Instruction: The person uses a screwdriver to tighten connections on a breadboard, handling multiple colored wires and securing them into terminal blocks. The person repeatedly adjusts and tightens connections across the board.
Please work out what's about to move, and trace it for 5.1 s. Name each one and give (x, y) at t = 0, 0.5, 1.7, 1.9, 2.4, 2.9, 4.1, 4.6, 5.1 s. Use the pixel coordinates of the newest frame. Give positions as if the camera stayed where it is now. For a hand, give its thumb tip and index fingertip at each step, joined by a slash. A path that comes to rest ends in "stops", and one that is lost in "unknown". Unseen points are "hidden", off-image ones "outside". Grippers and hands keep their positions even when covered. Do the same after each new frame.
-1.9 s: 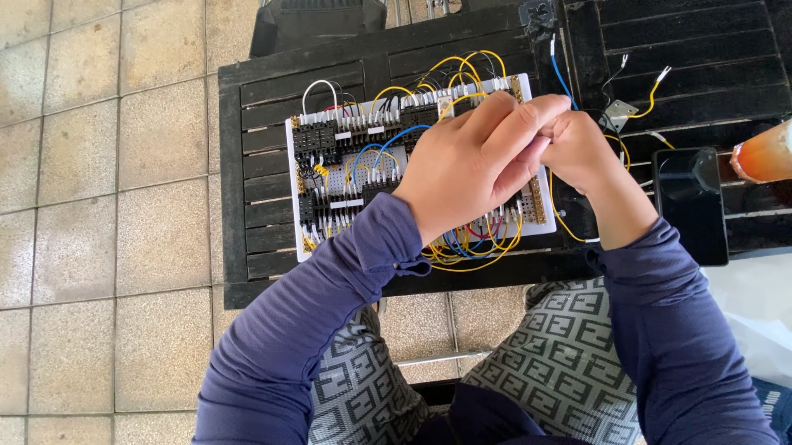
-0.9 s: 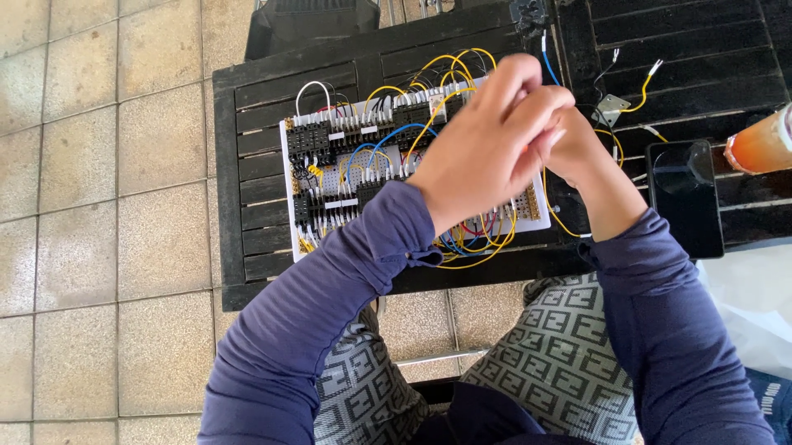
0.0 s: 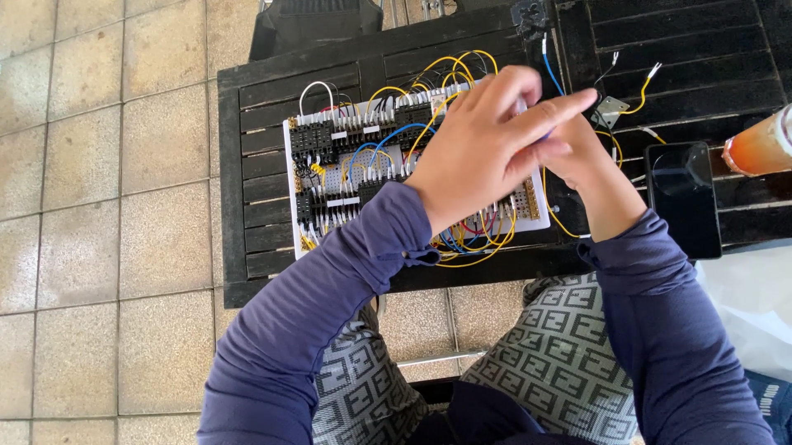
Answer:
blue and orange screwdriver: hidden (533, 112) (520, 118) (518, 119) (500, 136) (506, 133) hidden hidden hidden
left hand: (565, 142)/(588, 93) (536, 131)/(586, 97) (537, 141)/(577, 100) (533, 113)/(549, 81) (507, 136)/(528, 108) (513, 125)/(536, 98) (561, 136)/(571, 37) (560, 120)/(585, 98) (567, 125)/(579, 59)
right hand: (524, 131)/(536, 144) (525, 134)/(539, 145) (518, 142)/(531, 152) (512, 143)/(522, 153) (511, 147)/(506, 143) (519, 145)/(510, 142) (541, 170)/(538, 170) (539, 178)/(536, 178) (543, 180)/(540, 180)

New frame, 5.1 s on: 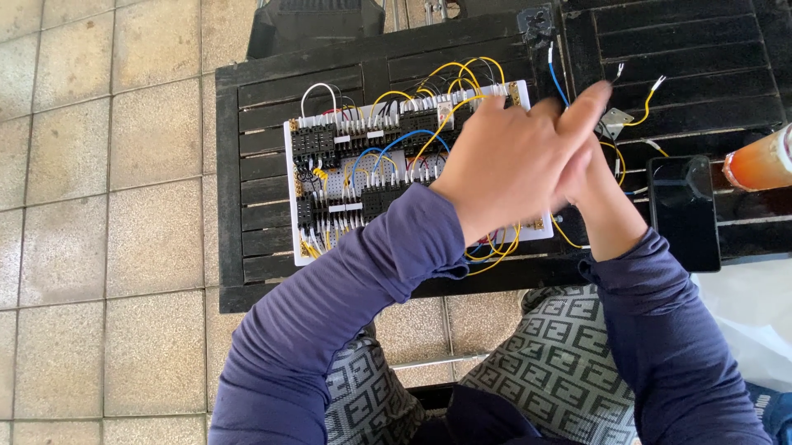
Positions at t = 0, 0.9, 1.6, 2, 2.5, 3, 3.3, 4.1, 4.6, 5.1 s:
blue and orange screwdriver: hidden hidden hidden hidden hidden hidden (565, 121) hidden hidden (503, 111)
long yellow wire: (469, 99) (419, 155) (427, 145) (454, 109) (450, 114) (431, 140) (466, 106) (472, 102) stops
left hand: (585, 150)/(602, 86) (578, 114)/(556, 114) (574, 125)/(557, 129) (567, 137)/(557, 138) (569, 133)/(550, 132) (563, 131)/(547, 132) (551, 139)/(602, 75) (526, 161)/(601, 117) (546, 160)/(602, 124) (518, 120)/(538, 65)
right hand: (548, 195)/(545, 195) (553, 196)/(550, 195) (554, 194)/(551, 192) (557, 193)/(554, 191) (559, 191)/(556, 189) (561, 190)/(558, 188) (564, 190)/(561, 187) (561, 188)/(559, 185) (552, 116)/(551, 111) (601, 131)/(597, 127)

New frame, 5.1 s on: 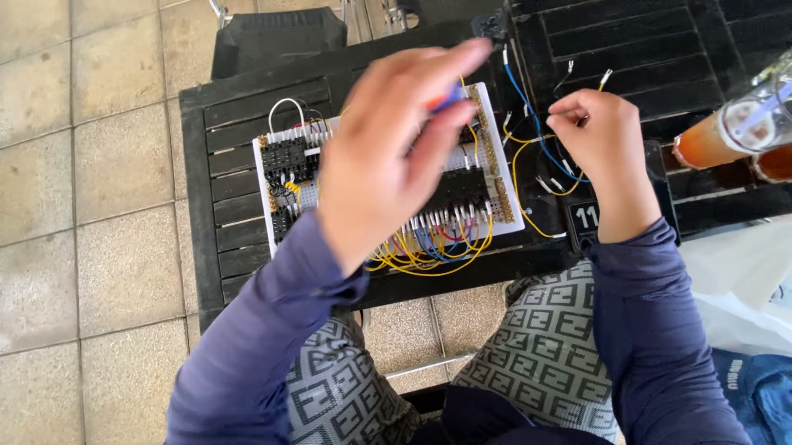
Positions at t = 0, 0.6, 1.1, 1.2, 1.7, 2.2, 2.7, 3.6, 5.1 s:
blue and orange screwdriver: (447, 99) (362, 174) (374, 163) (373, 160) (373, 158) (384, 160) (394, 166) (401, 173) (367, 165)
short yellow wire: (522, 140) (511, 118) (423, 156) (421, 154) (412, 154) (412, 154) (415, 155) stops
left hand: (463, 106)/(472, 52) (358, 171)/(355, 138) (376, 161)/(380, 131) (376, 161)/(380, 128) (380, 162)/(390, 131) (388, 165)/(398, 132) (393, 171)/(410, 135) (413, 168)/(401, 93) (396, 147)/(371, 131)
right hand: (555, 119)/(550, 116) (530, 117)/(527, 122) (432, 154)/(430, 153) (428, 152)/(424, 152) (421, 153)/(418, 151) (423, 147)/(420, 147) (420, 155)/(416, 149) (424, 166)/(429, 171) (413, 159)/(415, 169)

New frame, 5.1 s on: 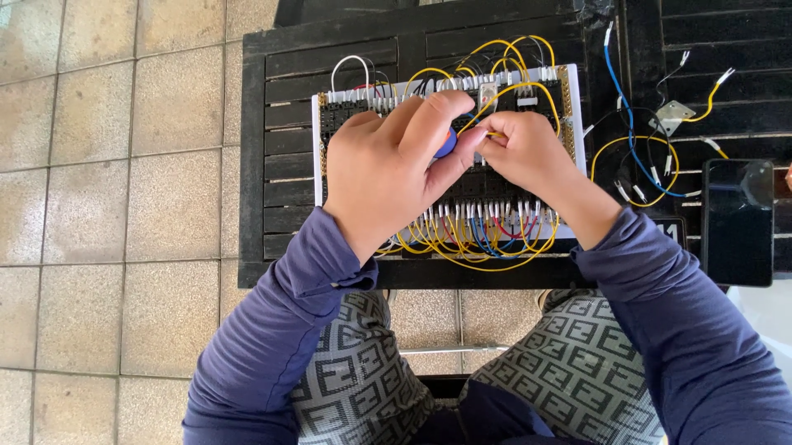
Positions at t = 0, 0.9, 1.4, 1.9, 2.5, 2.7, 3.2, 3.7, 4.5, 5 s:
blue and orange screwdriver: (445, 143) (455, 151) (454, 151) (454, 151) (465, 156) (468, 158) (476, 161) (484, 165) (474, 152) (487, 144)
short yellow wire: (490, 135) (483, 136) (479, 136) (478, 146) (483, 144) (486, 143) hidden hidden (489, 143) hidden
left hand: (481, 128)/(459, 107) (482, 133)/(472, 115) (481, 132)/(470, 117) (478, 136)/(468, 121) (461, 159)/(494, 123) (483, 149)/(507, 121) (487, 147)/(517, 112) (500, 172)/(520, 126) (476, 150)/(500, 119) (493, 152)/(513, 108)
right hand: (479, 142)/(479, 153) (489, 148)/(470, 151) (478, 153)/(472, 158) (481, 161)/(473, 167) (476, 159)/(463, 158) (476, 153)/(462, 147) (471, 162)/(481, 159) (472, 152)/(489, 158) (472, 154)/(489, 157) (503, 147)/(509, 159)

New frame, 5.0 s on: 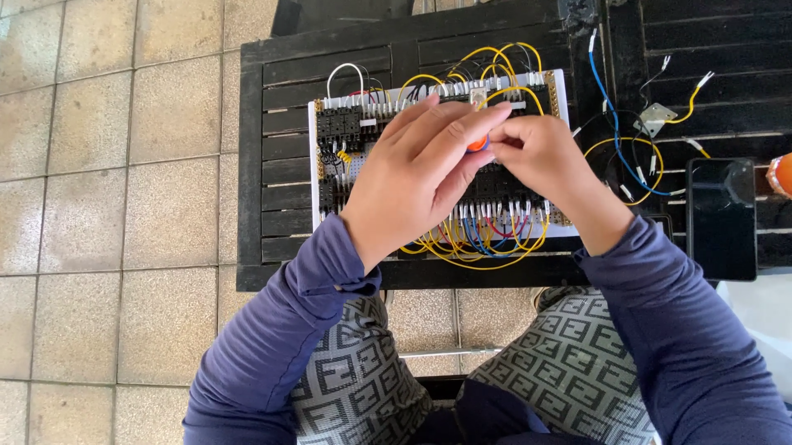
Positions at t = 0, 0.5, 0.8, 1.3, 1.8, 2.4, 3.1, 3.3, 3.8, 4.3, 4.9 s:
blue and orange screwdriver: (478, 143) (483, 143) (483, 144) (488, 142) (495, 149) (496, 130) (504, 146) (506, 152) (466, 151) stops
left hand: (483, 151)/(501, 109) (482, 149)/(505, 114) (481, 146)/(502, 106) (483, 144)/(507, 105) (489, 150)/(521, 111) (509, 154)/(555, 83) (527, 144)/(537, 88) (539, 129)/(516, 111) (498, 123)/(483, 107) (499, 127)/(485, 111) (500, 130)/(485, 114)
right hand: (495, 149)/(500, 161) (500, 148)/(502, 158) (486, 153)/(492, 159) (490, 149)/(486, 154) (493, 145)/(503, 155) (491, 131)/(517, 150) (508, 145)/(528, 150) (499, 138)/(529, 149) (496, 146)/(508, 155) (495, 146)/(513, 156) (496, 147)/(504, 157)

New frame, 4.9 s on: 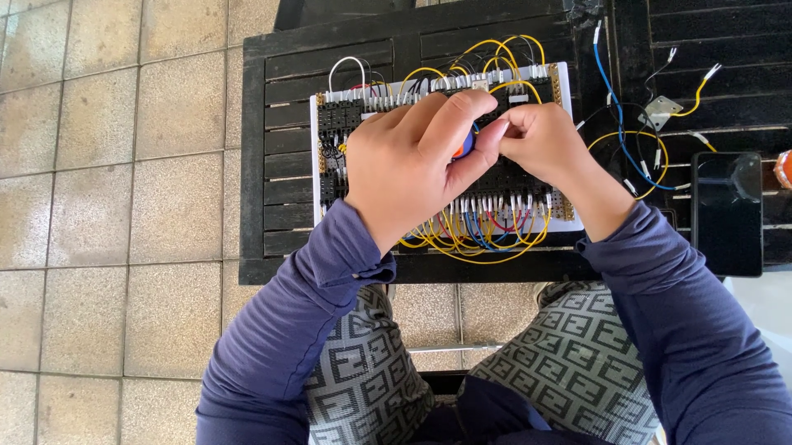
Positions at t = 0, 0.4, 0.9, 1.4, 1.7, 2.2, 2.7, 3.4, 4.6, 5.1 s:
blue and orange screwdriver: (464, 145) (480, 150) (484, 149) (497, 146) (500, 144) (506, 140) (471, 130) (492, 140) (503, 134) (514, 139)
left hand: (497, 120)/(483, 103) (503, 122)/(494, 118) (503, 121)/(499, 119) (520, 127)/(516, 118) (542, 121)/(535, 81) (541, 120)/(522, 97) (502, 114)/(488, 87) (515, 122)/(507, 104) (504, 135)/(534, 96) (508, 145)/(544, 99)
right hand: (497, 141)/(505, 151) (502, 145)/(495, 149) (505, 145)/(493, 148) (504, 137)/(497, 144) (506, 140)/(529, 140) (502, 134)/(518, 143) (496, 142)/(508, 149) (504, 144)/(487, 148) (477, 147)/(483, 132) (535, 126)/(534, 106)

